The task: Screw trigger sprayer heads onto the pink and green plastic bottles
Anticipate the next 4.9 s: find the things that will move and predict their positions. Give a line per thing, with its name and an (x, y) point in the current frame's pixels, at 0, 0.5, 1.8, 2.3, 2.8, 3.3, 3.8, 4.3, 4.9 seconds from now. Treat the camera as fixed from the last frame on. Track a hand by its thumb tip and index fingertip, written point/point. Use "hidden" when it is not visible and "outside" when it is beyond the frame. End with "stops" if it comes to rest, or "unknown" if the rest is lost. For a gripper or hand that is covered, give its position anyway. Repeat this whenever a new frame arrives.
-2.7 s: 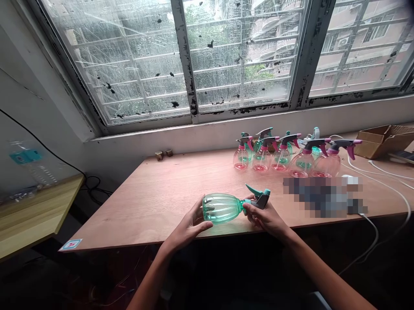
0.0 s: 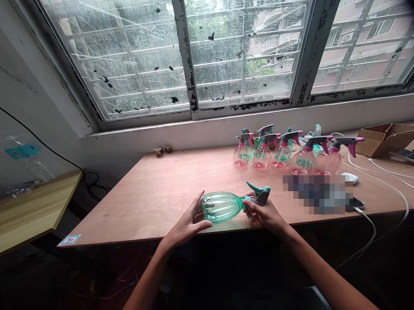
green spray bottle with teal and grey trigger head: (226, 207) (226, 206) (227, 204) (227, 203) (228, 205) (225, 205) (226, 205) (226, 207) (220, 220)
left hand: (213, 226)/(206, 190) (215, 229)/(204, 189) (212, 223)/(204, 189) (211, 219)/(206, 190) (212, 222)/(207, 191) (212, 222)/(208, 192) (208, 213)/(205, 189) (210, 227)/(204, 189) (203, 206)/(209, 202)
right hand: (245, 201)/(245, 201) (245, 200)/(246, 200) (244, 201)/(245, 203) (245, 201)/(247, 204) (246, 203)/(247, 202) (243, 203)/(245, 206) (242, 206)/(242, 203) (241, 206)/(239, 204) (243, 229)/(234, 214)

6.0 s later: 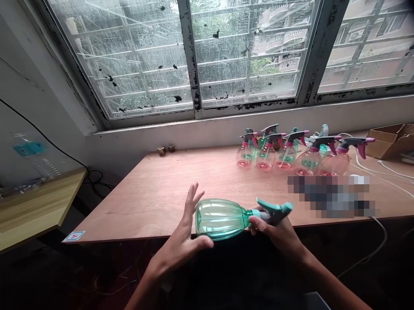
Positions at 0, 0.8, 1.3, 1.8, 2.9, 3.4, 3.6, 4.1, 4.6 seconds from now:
green spray bottle with teal and grey trigger head: (227, 219) (223, 222) (222, 228) (226, 221) (226, 217) (226, 197) (218, 175) (228, 149) (231, 149)
left hand: (215, 243)/(198, 188) (198, 218)/(199, 191) (199, 211)/(209, 212) (207, 220)/(209, 201) (216, 220)/(201, 198) (229, 219)/(217, 192) (224, 192)/(213, 180) (232, 155)/(221, 154) (209, 160)/(206, 155)
right hand: (248, 217)/(251, 225) (244, 233)/(244, 224) (245, 249)/(241, 228) (254, 219)/(251, 222) (250, 206)/(253, 221) (247, 196)/(245, 182) (248, 191)/(252, 176) (242, 199)/(247, 187) (223, 182)/(225, 174)

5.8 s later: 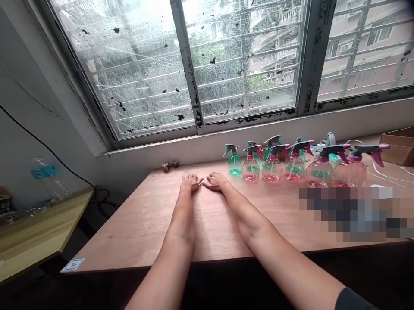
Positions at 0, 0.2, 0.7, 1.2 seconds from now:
right hand: (202, 184)/(208, 180) (203, 183)/(207, 179) (202, 183)/(208, 176) (204, 163)/(202, 155)

